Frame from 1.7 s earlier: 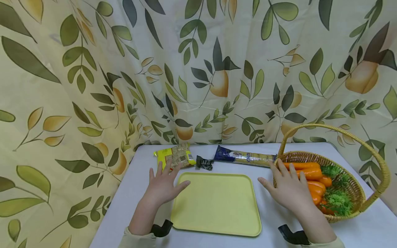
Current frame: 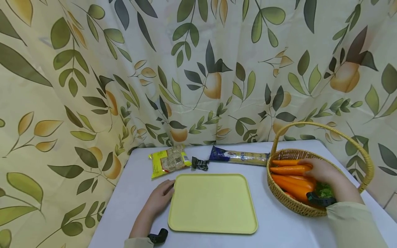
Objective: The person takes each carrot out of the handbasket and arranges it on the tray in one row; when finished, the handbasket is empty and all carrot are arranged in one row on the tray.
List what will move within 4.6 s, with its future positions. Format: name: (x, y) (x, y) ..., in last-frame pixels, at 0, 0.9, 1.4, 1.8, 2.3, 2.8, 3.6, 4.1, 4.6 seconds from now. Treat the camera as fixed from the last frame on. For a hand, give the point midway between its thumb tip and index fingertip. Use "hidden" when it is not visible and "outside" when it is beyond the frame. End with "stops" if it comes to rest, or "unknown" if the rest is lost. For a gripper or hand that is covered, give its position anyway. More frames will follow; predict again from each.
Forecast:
orange carrot with green leaves: (293, 169) (294, 169) (293, 164) (280, 160) (261, 160) (243, 167) (219, 179) (205, 187) (191, 192)
right hand: (305, 168) (310, 168) (307, 165) (292, 161) (272, 164) (254, 169) (228, 177) (213, 184) (199, 189)

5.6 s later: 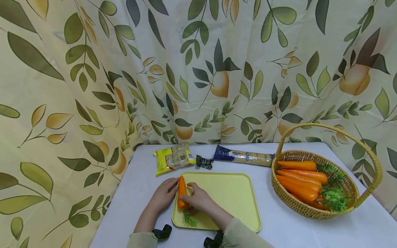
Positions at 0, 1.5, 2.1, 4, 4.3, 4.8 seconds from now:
right hand: (190, 191) (226, 172) (269, 155) (304, 165) stops

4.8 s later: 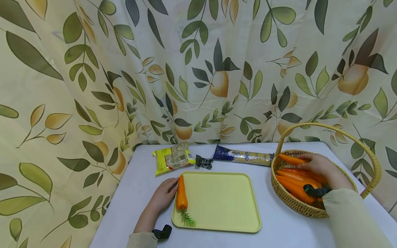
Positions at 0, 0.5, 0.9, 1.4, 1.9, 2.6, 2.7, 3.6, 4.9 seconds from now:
orange carrot with green leaves: (295, 161) (297, 159) (295, 158) (292, 160) (286, 156) (284, 149) (281, 154) (262, 153) (216, 178)
right hand: (304, 163) (304, 159) (302, 159) (299, 161) (293, 158) (292, 147) (290, 150) (267, 150) (221, 171)

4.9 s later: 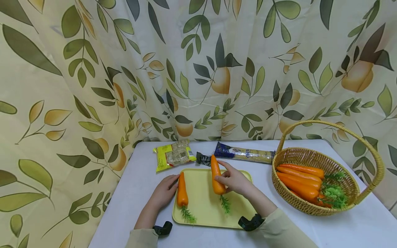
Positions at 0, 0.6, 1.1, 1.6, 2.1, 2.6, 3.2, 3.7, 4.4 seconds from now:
orange carrot with green leaves: (217, 176) (201, 188) (198, 191) stops
right hand: (222, 169) (206, 181) (204, 183) (202, 184) (202, 184) (202, 186) (203, 185) (219, 176) (278, 154)

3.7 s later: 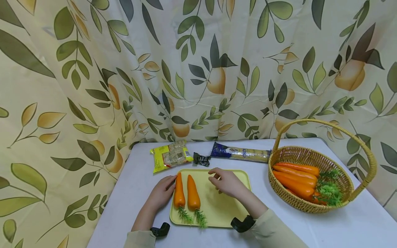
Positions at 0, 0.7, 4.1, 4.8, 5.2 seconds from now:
orange carrot with green leaves: (301, 168) hidden hidden (300, 158) (299, 158)
right hand: (215, 176) (274, 153) unknown

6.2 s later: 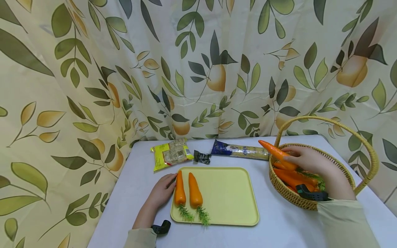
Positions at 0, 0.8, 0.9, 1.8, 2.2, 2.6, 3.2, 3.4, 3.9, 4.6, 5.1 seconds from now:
orange carrot with green leaves: (279, 154) (258, 153) (256, 153) (241, 161) (235, 165) (228, 171) (218, 179) (215, 179) (208, 185) (202, 189) (200, 189)
right hand: (287, 154) (265, 153) (263, 153) (247, 158) (240, 161) (234, 166) (225, 173) (222, 175) (213, 180) (208, 183) (206, 184)

